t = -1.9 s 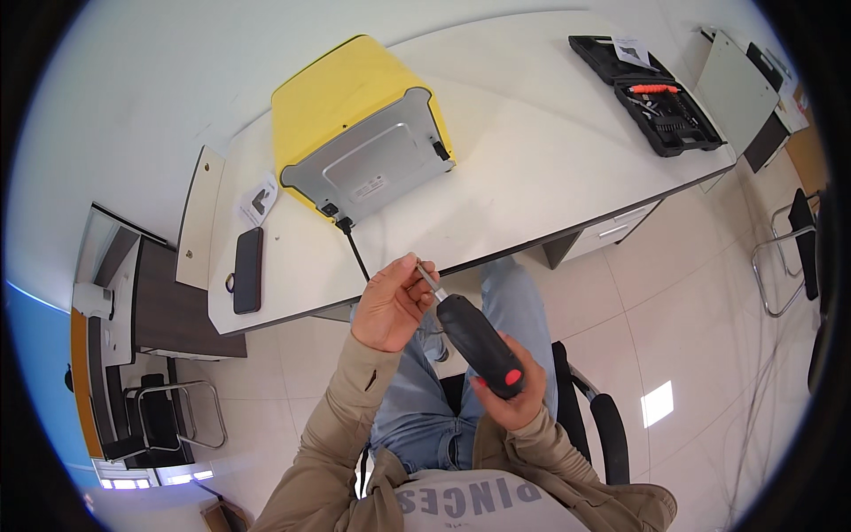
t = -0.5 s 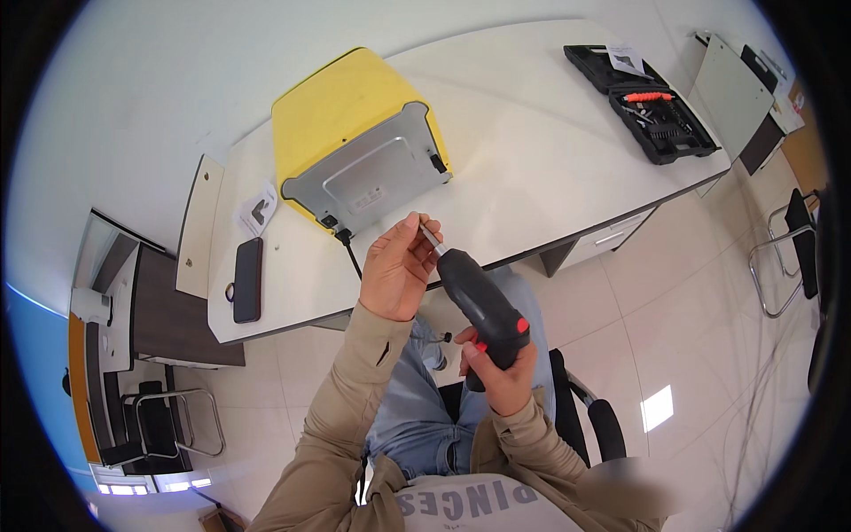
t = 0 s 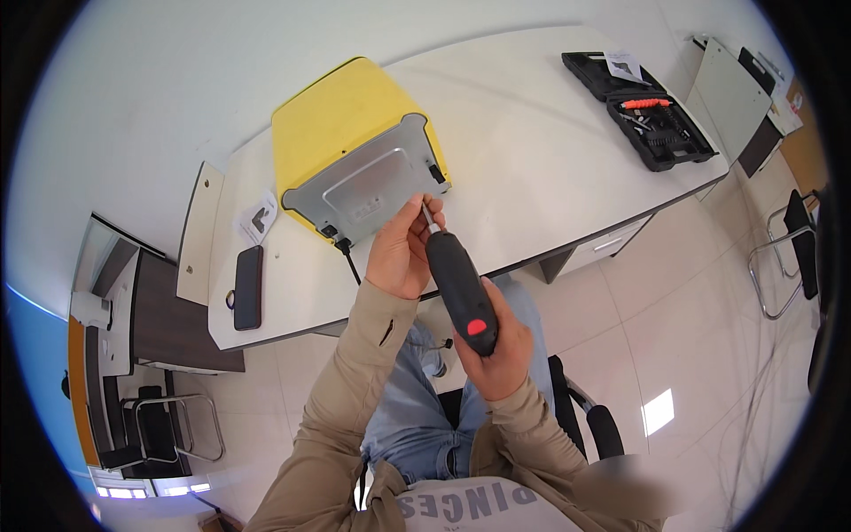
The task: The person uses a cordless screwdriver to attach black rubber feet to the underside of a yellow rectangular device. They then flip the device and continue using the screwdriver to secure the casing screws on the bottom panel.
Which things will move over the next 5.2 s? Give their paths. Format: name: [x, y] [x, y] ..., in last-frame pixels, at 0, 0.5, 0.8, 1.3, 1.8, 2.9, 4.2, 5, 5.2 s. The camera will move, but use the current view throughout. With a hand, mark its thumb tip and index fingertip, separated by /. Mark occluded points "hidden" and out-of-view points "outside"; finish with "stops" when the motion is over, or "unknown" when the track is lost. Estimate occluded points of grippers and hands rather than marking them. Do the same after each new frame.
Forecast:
black cordless screwdriver: [460, 289] [459, 257] [461, 257] [463, 251] [466, 241] [474, 237] [484, 234] stops
small metal screw: [423, 201] [431, 172] [435, 170] [435, 170] hidden hidden hidden hidden hidden
left hand: [412, 198]/[428, 199] [422, 176]/[442, 180] [426, 172]/[446, 176] [423, 171]/[443, 174] [417, 180]/[440, 184] [348, 69]/[341, 89] stops
right hand: [458, 333]/[486, 280] [452, 301]/[483, 251] [451, 299]/[484, 252] [456, 292]/[486, 245] [461, 284]/[489, 236] [472, 280]/[497, 227] [487, 278]/[502, 228] [489, 275]/[510, 229] [490, 276]/[510, 229]

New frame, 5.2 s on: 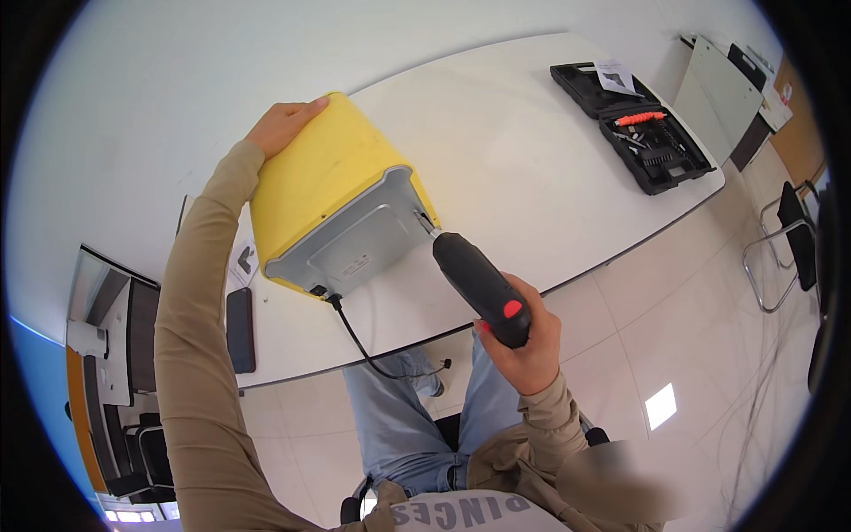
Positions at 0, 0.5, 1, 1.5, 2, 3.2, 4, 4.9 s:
black cordless screwdriver: [480, 283] [479, 282] [481, 284] [476, 284] [475, 285] [545, 316] [513, 338] [496, 371]
small metal screw: hidden hidden hidden hidden hidden hidden [421, 274] [424, 303]
left hand: [326, 101]/[321, 120] [327, 100]/[323, 122] [327, 101]/[322, 120] [326, 102]/[320, 120] [294, 87]/[283, 80] [410, 220]/[411, 215] [415, 280]/[414, 268] [410, 300]/[424, 300]
right hand: [482, 322]/[500, 275] [480, 320]/[501, 275] [479, 323]/[500, 276] [480, 322]/[498, 276] [476, 326]/[495, 278] [529, 353]/[555, 315] [503, 377]/[529, 337] [492, 410]/[514, 364]

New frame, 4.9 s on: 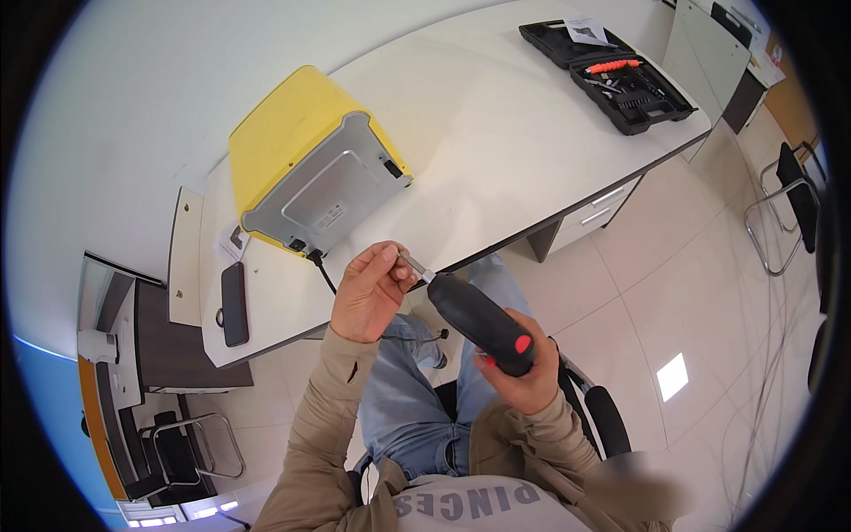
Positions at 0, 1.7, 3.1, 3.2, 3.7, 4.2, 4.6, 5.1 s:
black cordless screwdriver: [479, 319] [470, 316] [462, 239] [462, 237] [462, 232] [461, 231] [462, 228] [465, 222]
small metal screw: [399, 251] [409, 237] [409, 175] stops
left hand: [384, 248]/[399, 249] [399, 236]/[410, 226] [405, 175]/[414, 174] stops
right hand: [478, 362]/[497, 311] [469, 357]/[492, 311] [459, 277]/[481, 236] [459, 275]/[480, 234] [460, 271]/[479, 231] [460, 270]/[479, 227] [463, 268]/[482, 228] [461, 262]/[485, 223]

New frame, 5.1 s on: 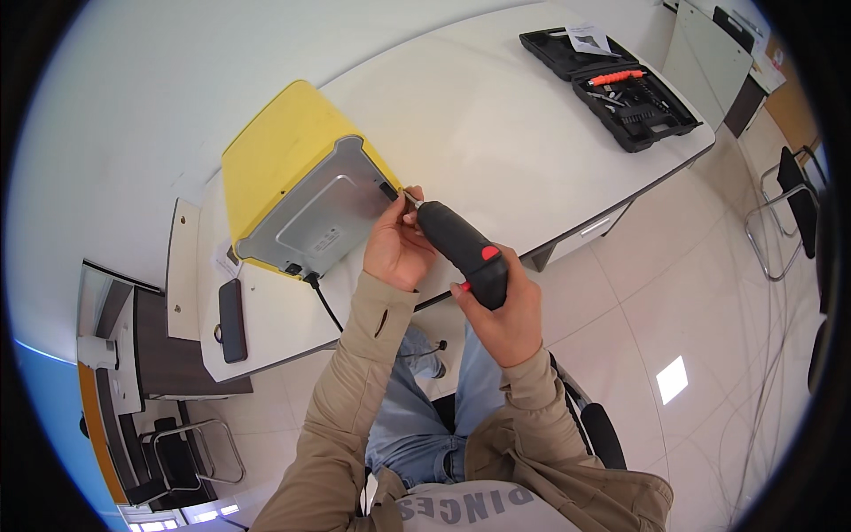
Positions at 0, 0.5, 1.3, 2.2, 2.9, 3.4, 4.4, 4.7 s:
left hand: [397, 191]/[412, 190] [343, 285]/[360, 271] [281, 112]/[257, 111] stops

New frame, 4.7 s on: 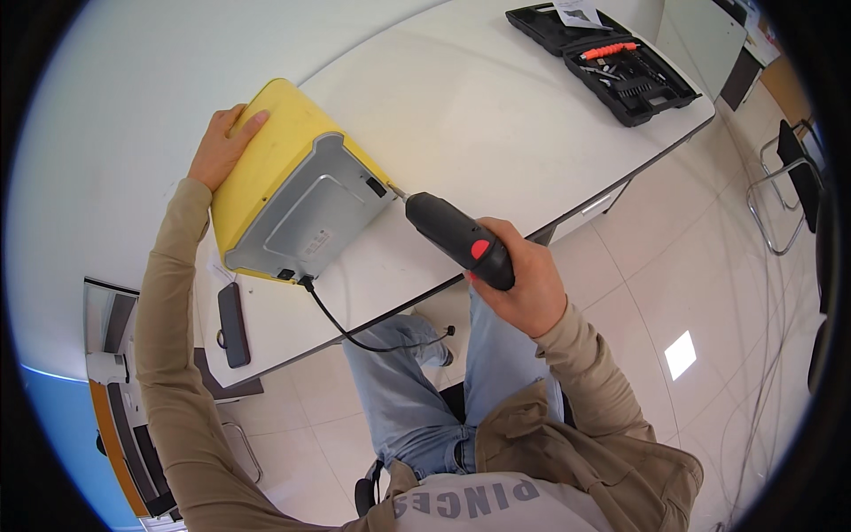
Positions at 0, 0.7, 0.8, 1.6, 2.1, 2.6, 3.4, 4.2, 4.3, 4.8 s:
black cordless screwdriver: [460, 235] [462, 234] [463, 233] [469, 230] [467, 227] [498, 217] [546, 167] [548, 168] [550, 168] [552, 162]
small metal screw: hidden hidden hidden hidden hidden hidden [382, 319] [306, 282] stops
left hand: [263, 114]/[245, 110] [263, 113]/[244, 109] [265, 112]/[244, 109] [288, 167]/[278, 113] [393, 190]/[391, 184] [393, 193]/[391, 189] [382, 335]/[380, 324] [307, 291]/[305, 286] [309, 293]/[307, 288] [317, 295]/[308, 286]
right hand: [474, 275]/[478, 227] [476, 271]/[480, 225] [475, 271]/[481, 226] [480, 266]/[486, 222] [476, 264]/[486, 219] [511, 256]/[515, 206] [549, 210]/[557, 198] [547, 209]/[555, 198] [549, 208]/[558, 196] [554, 203]/[561, 193]

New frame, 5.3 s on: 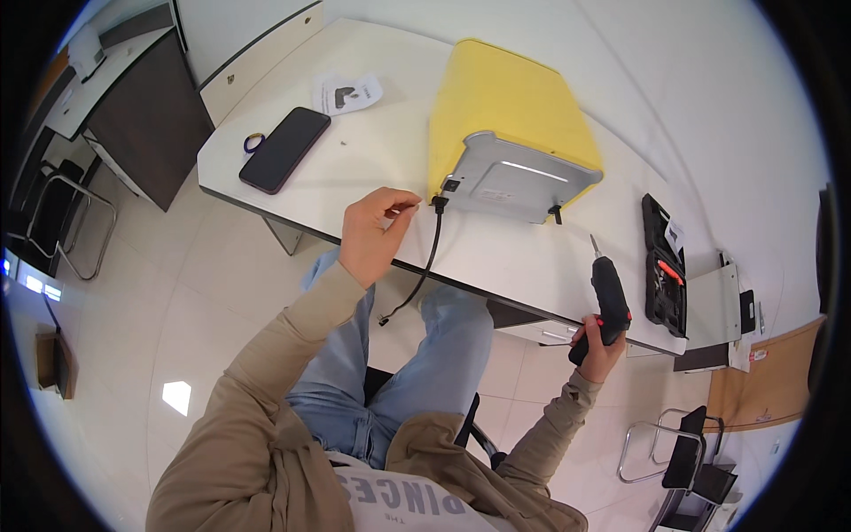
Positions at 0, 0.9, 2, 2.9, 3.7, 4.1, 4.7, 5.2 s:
black cordless screwdriver: [609, 298] [602, 295] [546, 279] [561, 283] [548, 276] [549, 258] [561, 259] [570, 257]
small metal screw: [422, 201] [551, 137] [539, 143] [544, 159] [543, 153] [540, 153] [537, 155] [551, 155]
left hand: [411, 210]/[416, 202] [537, 138]/[542, 134] [519, 148]/[537, 142] [525, 156]/[538, 150] [533, 153]/[541, 147] [526, 154]/[538, 148] [520, 154]/[537, 147] [523, 156]/[544, 141]
right hand: [589, 317]/[597, 315] [583, 318]/[591, 309] [518, 315]/[551, 283] [525, 309]/[559, 287] [519, 309]/[550, 283] [520, 293]/[553, 268] [536, 296]/[568, 270] [549, 294]/[587, 268]

